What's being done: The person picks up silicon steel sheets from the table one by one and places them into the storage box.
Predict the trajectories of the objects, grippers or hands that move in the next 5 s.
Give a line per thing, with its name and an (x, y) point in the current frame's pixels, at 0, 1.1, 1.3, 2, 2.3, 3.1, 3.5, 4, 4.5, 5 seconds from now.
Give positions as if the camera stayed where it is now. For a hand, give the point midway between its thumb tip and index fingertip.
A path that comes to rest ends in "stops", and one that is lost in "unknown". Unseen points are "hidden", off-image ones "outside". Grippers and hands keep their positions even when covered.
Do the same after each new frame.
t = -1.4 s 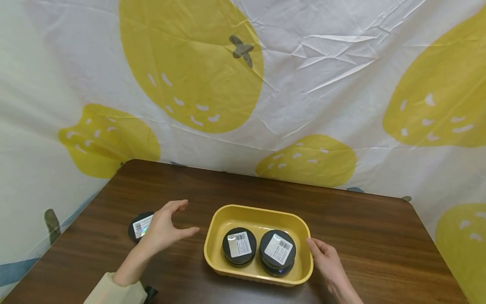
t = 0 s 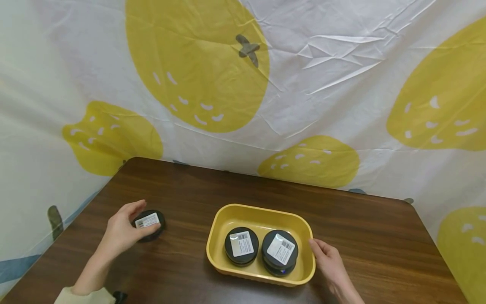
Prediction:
left hand: (156, 208) (149, 214) (149, 215) (150, 217) (151, 218) (153, 219) (152, 217) (152, 219) stops

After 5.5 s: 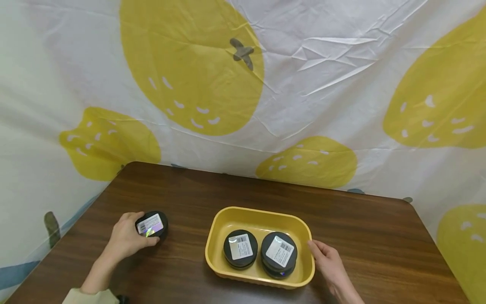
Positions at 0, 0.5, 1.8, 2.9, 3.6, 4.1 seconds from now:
black round silicon steel sheet with barcode label: (151, 225) (158, 220) (179, 214) (192, 217) (203, 219) (213, 220)
left hand: (154, 221) (160, 216) (180, 210) (193, 212) (203, 213) (212, 215)

